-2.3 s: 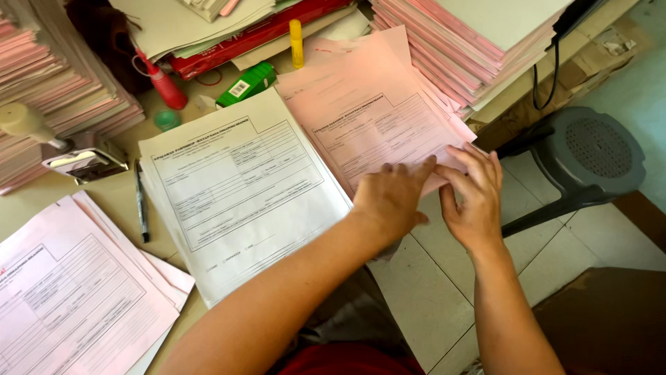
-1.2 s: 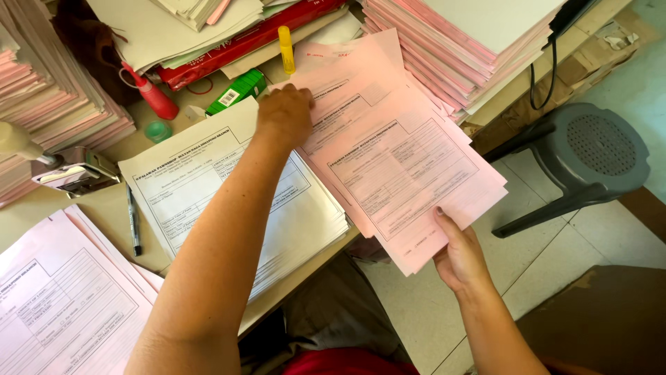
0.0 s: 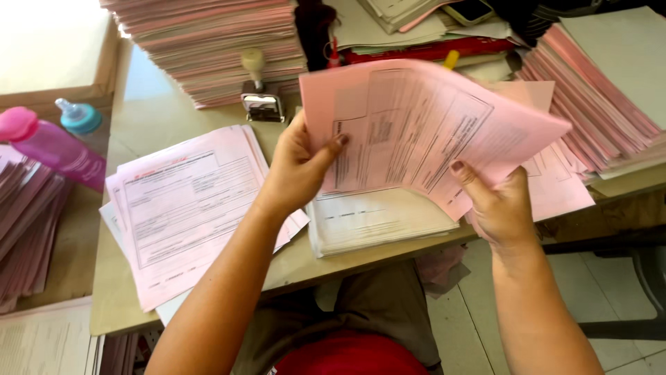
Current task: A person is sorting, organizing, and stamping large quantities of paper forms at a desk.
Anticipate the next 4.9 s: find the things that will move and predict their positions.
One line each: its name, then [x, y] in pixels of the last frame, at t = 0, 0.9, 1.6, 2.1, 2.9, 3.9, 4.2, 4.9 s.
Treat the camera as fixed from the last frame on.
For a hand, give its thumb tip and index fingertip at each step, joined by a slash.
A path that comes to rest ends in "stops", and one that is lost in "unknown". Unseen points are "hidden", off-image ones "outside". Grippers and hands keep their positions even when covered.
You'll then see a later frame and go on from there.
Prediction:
metal numbering stamp with cream handle: [260, 94] [260, 94] [260, 94] [261, 94] [179, 232] [232, 245] stops
black ballpoint pen: [287, 148] [287, 148] [287, 148] [287, 148] [287, 148] [301, 127] [314, 190] [282, 227]
bunch of pink forms: [427, 130] [390, 175] [342, 202] stops
left hand: [345, 136]/[343, 110] [345, 113]/[364, 108] [218, 201]/[221, 167] [233, 221]/[236, 198] [99, 211]/[131, 193] [172, 239]/[208, 218] [171, 241]/[211, 223] [173, 245]/[211, 218]
right hand: [451, 165]/[458, 138] [442, 210]/[481, 158] [278, 101]/[269, 48] [243, 70]/[254, 50] [246, 237]/[208, 208] [281, 146]/[264, 129] [290, 202]/[300, 192] [249, 233]/[249, 234]

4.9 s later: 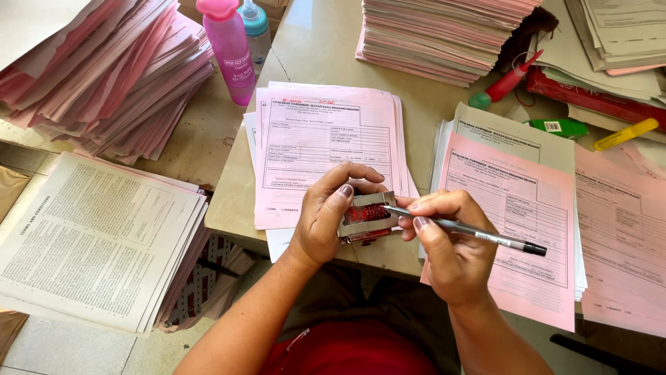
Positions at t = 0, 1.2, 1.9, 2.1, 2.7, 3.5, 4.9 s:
black ballpoint pen: [465, 230] hidden [471, 251] [471, 258] [462, 264] [462, 267] [435, 237]
right hand: [420, 217]/[416, 217] [529, 336]/[491, 320] [422, 229]/[410, 227] [417, 233]/[407, 232] [416, 234]/[402, 233] [418, 238]/[401, 235] [395, 218]/[399, 189]

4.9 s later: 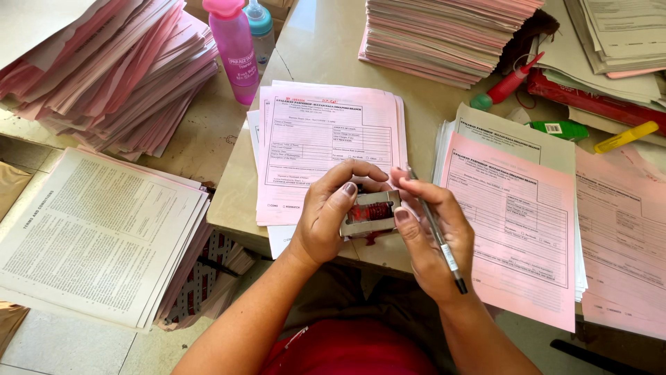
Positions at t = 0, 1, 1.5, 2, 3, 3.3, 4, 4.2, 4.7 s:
metal numbering stamp with cream handle: [370, 214] [373, 220] [372, 227] [363, 197] outside [636, 223] [339, 138] [311, 131] [314, 131]
black ballpoint pen: [437, 231] [438, 233] [454, 196] [422, 132] stops
bunch of pink forms: [508, 227] [508, 227] [508, 227] [508, 227] [512, 228] [456, 203] [386, 203] [382, 205] [378, 205]
left hand: [352, 189]/[385, 179] [360, 200]/[394, 187] [356, 206]/[392, 192] [347, 173]/[379, 158] [445, 202]/[442, 160] [385, 191]/[382, 148] [371, 291]/[365, 243] [362, 289]/[360, 248] [362, 289]/[359, 247]
right hand: [398, 212]/[402, 184] [403, 218]/[406, 189] [425, 193]/[426, 158] [461, 180]/[452, 154] outside outside [343, 108]/[350, 112] [316, 101]/[320, 106] [317, 101]/[323, 103]

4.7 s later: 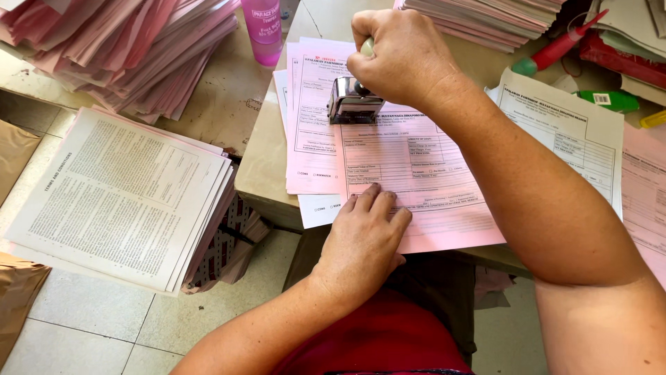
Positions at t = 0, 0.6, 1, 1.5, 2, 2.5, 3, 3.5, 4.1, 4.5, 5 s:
metal numbering stamp with cream handle: [356, 94] [362, 85] [365, 82] [359, 95] [379, 66] [396, 55] [389, 75] [357, 96] [357, 99] [372, 74] [389, 60]
bunch of pink forms: [416, 177] [421, 172] [422, 189] [416, 188] [413, 175] [411, 164] [421, 186] [417, 199] [410, 200] [414, 178] [399, 170]
left hand: [397, 262]/[398, 220] [404, 231]/[395, 232] [410, 258]/[402, 263] [404, 259]/[393, 261] [396, 259]/[429, 251] [409, 255]/[410, 233] [412, 255]/[398, 263] [392, 267]/[403, 276] [393, 263]/[402, 272] [412, 272]/[436, 261] [394, 241]/[401, 254]
right hand: [362, 59]/[368, 62] [370, 39]/[374, 46] [377, 42]/[380, 46] [367, 60]/[368, 63] [389, 12]/[407, 44] outside/[454, 30] [401, 30]/[409, 35] [367, 60]/[367, 61] [365, 61]/[370, 63] [383, 28]/[386, 34] outside/[442, 42]

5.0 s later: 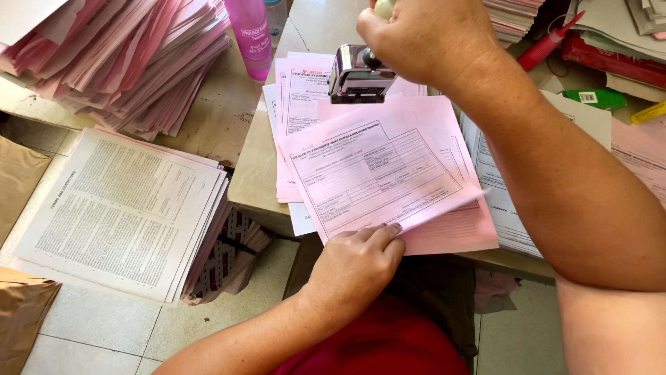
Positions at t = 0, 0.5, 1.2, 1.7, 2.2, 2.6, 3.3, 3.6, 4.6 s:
metal numbering stamp with cream handle: [363, 71] [335, 101] [371, 63] [453, 47] [466, 42] stops
bunch of pink forms: [383, 175] [377, 199] [376, 192] [379, 175] [383, 174] [432, 36] [617, 84] [520, 174] [509, 207]
bunch of pink forms with red numbers: [300, 106] [300, 106] [300, 106] [300, 106] [300, 106] [300, 106] [300, 106] [300, 106] [356, 124]
left hand: [379, 245]/[386, 257] [388, 268]/[395, 283] [380, 268]/[393, 265] [391, 246]/[398, 242] [391, 222]/[379, 224] [320, 128]/[392, 98] [496, 180]/[483, 184] [547, 242]/[606, 268] [306, 76]/[296, 62]
right hand: [371, 14]/[409, 52] [338, 66]/[341, 64] [389, 8]/[407, 34] [475, 18]/[482, 1] [503, 87]/[520, 71] [447, 233]/[425, 210] [608, 261]/[583, 234] [604, 267]/[614, 261] [529, 243]/[528, 231]

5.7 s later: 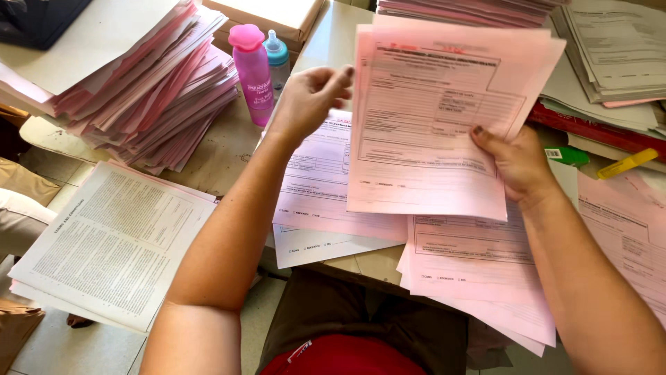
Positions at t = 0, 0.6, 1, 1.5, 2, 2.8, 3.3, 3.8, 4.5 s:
bunch of pink forms with red numbers: [442, 120] [471, 112] [492, 104] [486, 110] [479, 113] [473, 115] [486, 102] [485, 105] [482, 109]
pink form sheet: [317, 177] [331, 149] [317, 138] [333, 148] [310, 180] [311, 184] [305, 212] [310, 164] [332, 158]
left hand: [350, 69]/[354, 89] [294, 102]/[290, 93] [266, 93]/[262, 78] [299, 185]/[301, 179] [333, 245]/[337, 250] [331, 246]/[337, 250] [258, 138]/[257, 141] [263, 131]/[252, 128] [280, 172]/[297, 167]
right hand: [472, 133]/[474, 115] [486, 141]/[495, 118] [503, 135]/[509, 110] [502, 137]/[508, 114] [500, 138]/[505, 115] [499, 138]/[504, 116] [506, 136]/[512, 111] [504, 138]/[510, 115] [501, 137]/[505, 114]

